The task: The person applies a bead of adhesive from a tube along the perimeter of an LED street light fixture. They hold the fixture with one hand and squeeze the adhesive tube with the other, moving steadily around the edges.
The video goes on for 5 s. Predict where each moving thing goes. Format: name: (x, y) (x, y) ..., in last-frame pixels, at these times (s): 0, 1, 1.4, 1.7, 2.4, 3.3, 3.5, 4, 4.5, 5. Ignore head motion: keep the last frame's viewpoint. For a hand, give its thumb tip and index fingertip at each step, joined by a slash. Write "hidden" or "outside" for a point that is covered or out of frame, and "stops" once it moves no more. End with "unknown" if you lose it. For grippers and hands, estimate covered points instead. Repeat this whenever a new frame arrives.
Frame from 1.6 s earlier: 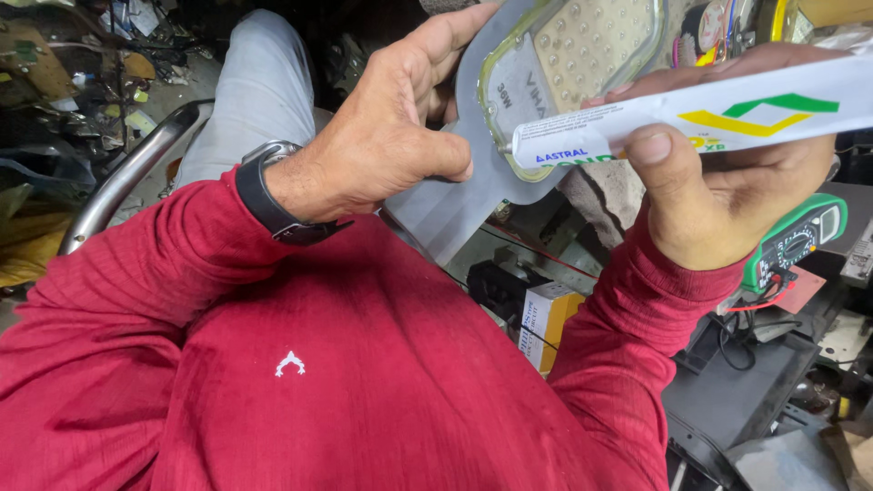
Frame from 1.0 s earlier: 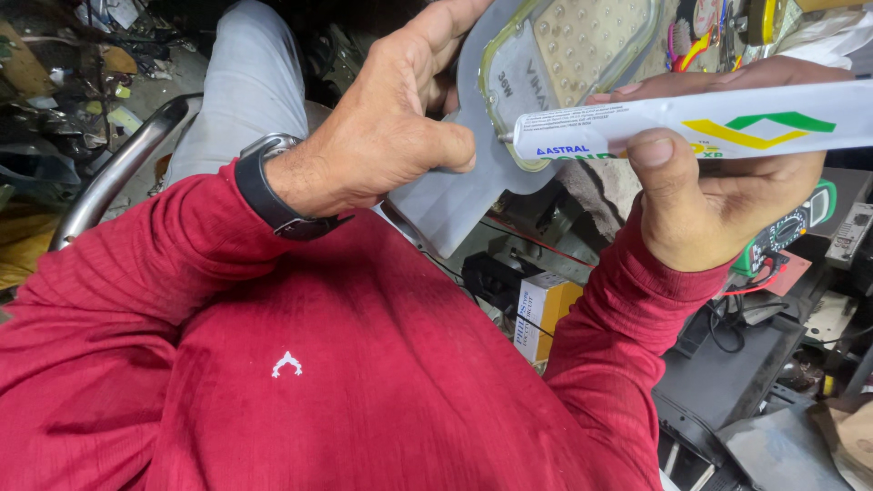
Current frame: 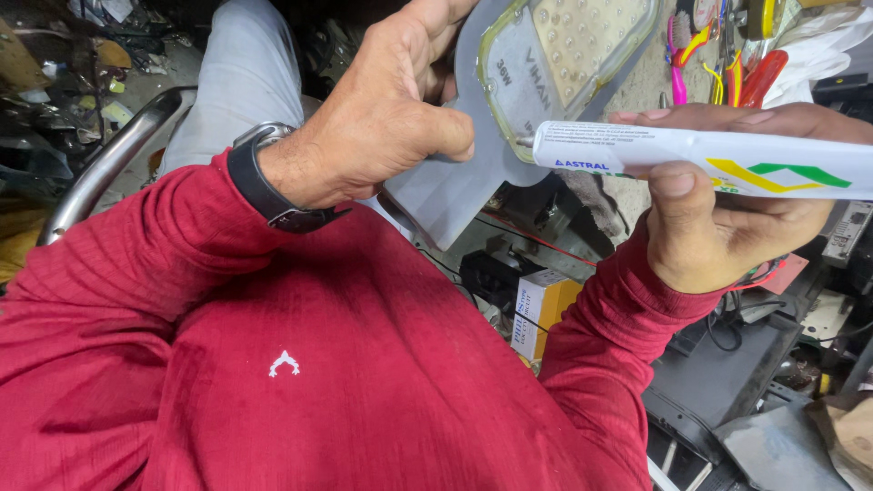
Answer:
white Astral Bond adhesive tube: (709, 158) (695, 134) (698, 152) (700, 160) (702, 161) (711, 177) (710, 179) (715, 181) (716, 184) (725, 182)
left hand: (469, 143)/outside (465, 143)/outside (467, 141)/outside (468, 135)/(524, 15) (476, 133)/(524, 22) (475, 132)/outside (471, 131)/(506, 13) (472, 127)/(507, 18) (473, 124)/(513, 13) (475, 119)/(513, 19)
right hand: (666, 155)/(754, 131) (643, 129)/(738, 107) (646, 148)/(738, 124) (648, 154)/(740, 135) (653, 154)/(740, 133) (663, 167)/(756, 149) (664, 169)/(761, 148) (669, 171)/(758, 152) (677, 175)/(773, 155) (687, 174)/(781, 161)

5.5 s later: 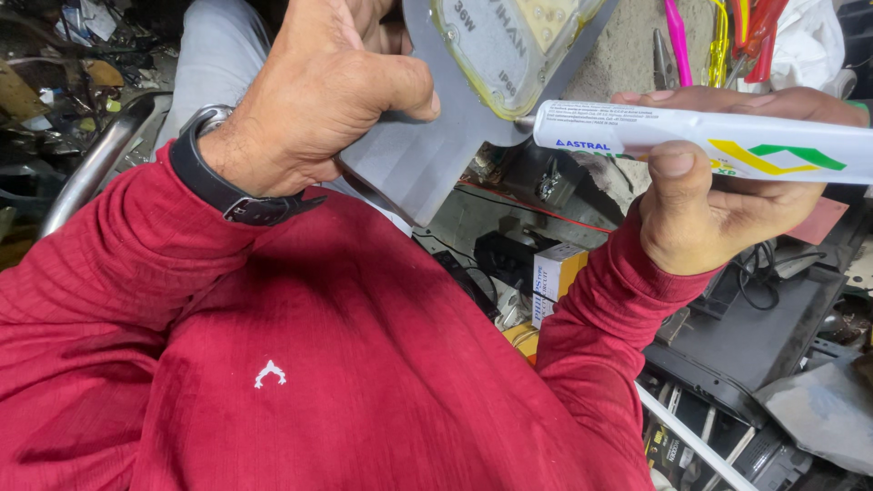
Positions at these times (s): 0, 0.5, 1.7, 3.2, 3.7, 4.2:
white Astral Bond adhesive tube: (709, 140) (706, 145) (717, 133) (728, 113) (738, 94) (746, 80)
right hand: (665, 139)/(773, 111) (666, 139)/(781, 111) (683, 127)/(784, 96) (706, 111)/(800, 84) (713, 94)/(792, 69) (725, 81)/(814, 48)

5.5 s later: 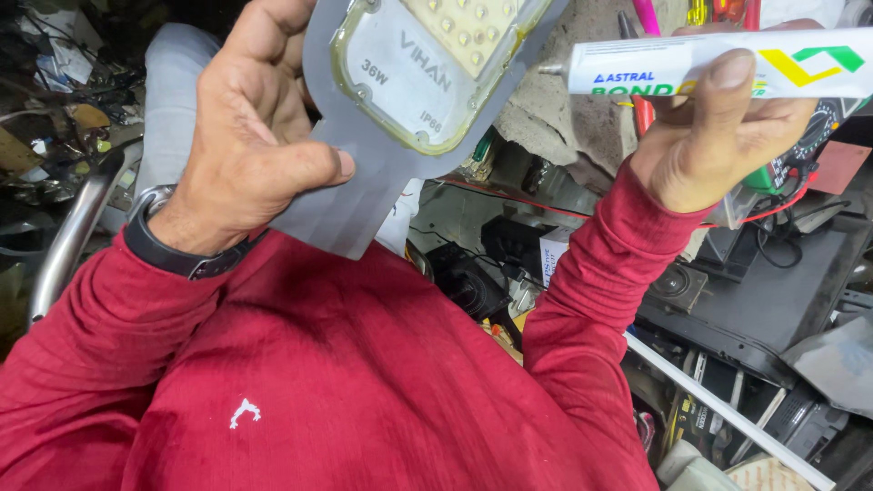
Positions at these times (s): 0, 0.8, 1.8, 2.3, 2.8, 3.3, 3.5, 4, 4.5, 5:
gray LED street light fixture: (436, 44) (434, 55) (422, 52) (420, 60) (420, 46) (422, 39) (427, 36) (429, 35) (437, 24) (447, 16)
white Astral Bond adhesive tube: (737, 64) (697, 71) (750, 60) (754, 77) outside outside outside outside outside outside
left hand: (349, 159)/(335, 2) (345, 172)/(319, 4) (342, 173)/(320, 6) (341, 180)/(325, 26) (339, 178)/(330, 21) (330, 175)/(318, 12) (332, 174)/(320, 9) (334, 171)/(319, 7) (345, 167)/outside (353, 162)/outside
right hand: (741, 64)/(789, 29) (671, 72)/(719, 45) (807, 72)/(786, 40) (835, 82)/(781, 29) outside outside outside outside outside outside

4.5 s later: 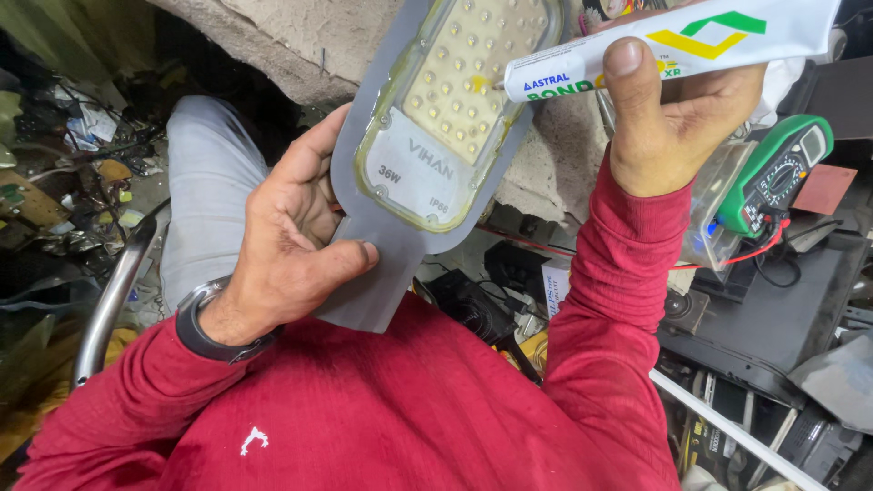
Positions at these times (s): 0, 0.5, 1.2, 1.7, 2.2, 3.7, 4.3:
gray LED street light fixture: (442, 132) (450, 126) (451, 126) (453, 126) (452, 130) (464, 126) (453, 123)
white Astral Bond adhesive tube: (657, 49) (663, 71) (666, 83) (667, 63) (651, 62) (669, 97) (725, 48)
left hand: (371, 248)/(357, 109) (378, 244)/(363, 98) (382, 242)/(371, 95) (383, 244)/(373, 95) (384, 242)/(372, 97) (381, 240)/(377, 95) (375, 235)/(364, 102)
right hand: (626, 47)/(681, 19) (634, 67)/(687, 43) (638, 82)/(697, 53) (641, 63)/(690, 37) (626, 60)/(674, 33) (651, 94)/(694, 58) (781, 30)/(749, 24)

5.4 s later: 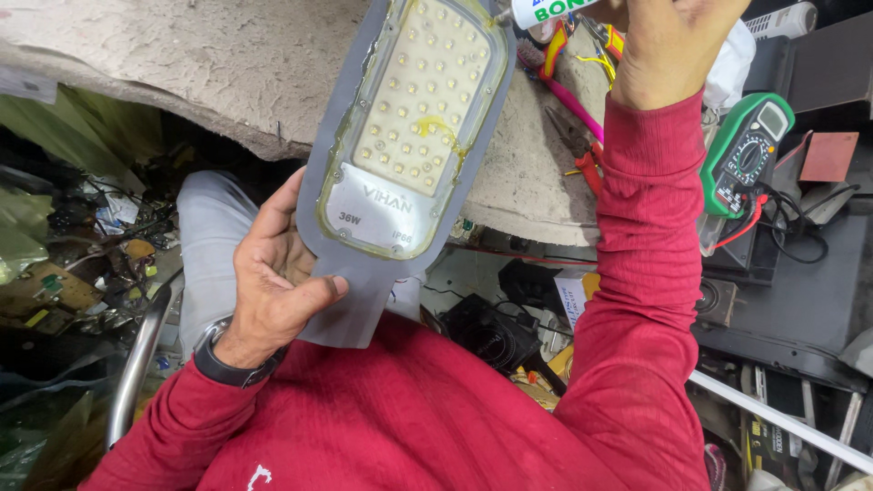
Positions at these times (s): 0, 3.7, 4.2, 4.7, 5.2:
gray LED street light fixture: (396, 166) (381, 177) stops
white Astral Bond adhesive tube: (566, 5) outside outside outside outside

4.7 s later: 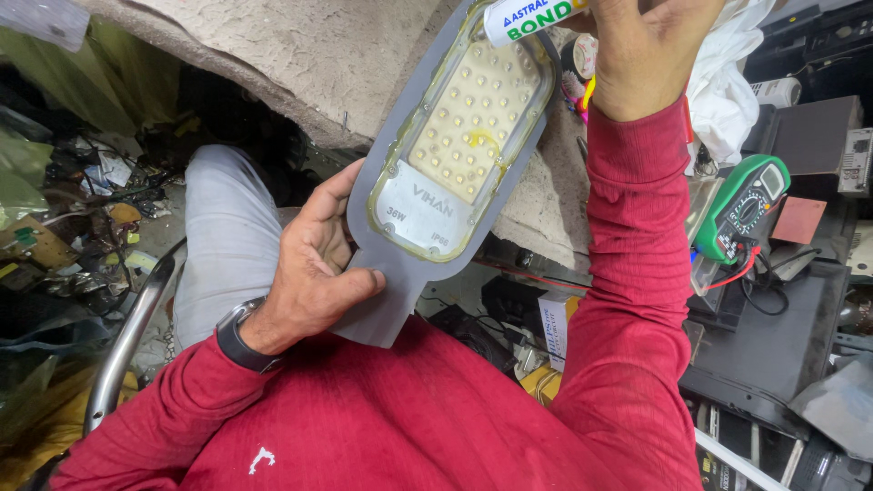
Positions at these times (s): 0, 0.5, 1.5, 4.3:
white Astral Bond adhesive tube: (552, 10) (546, 12) (511, 34) hidden
right hand: outside outside (581, 11)/(577, 14) unknown

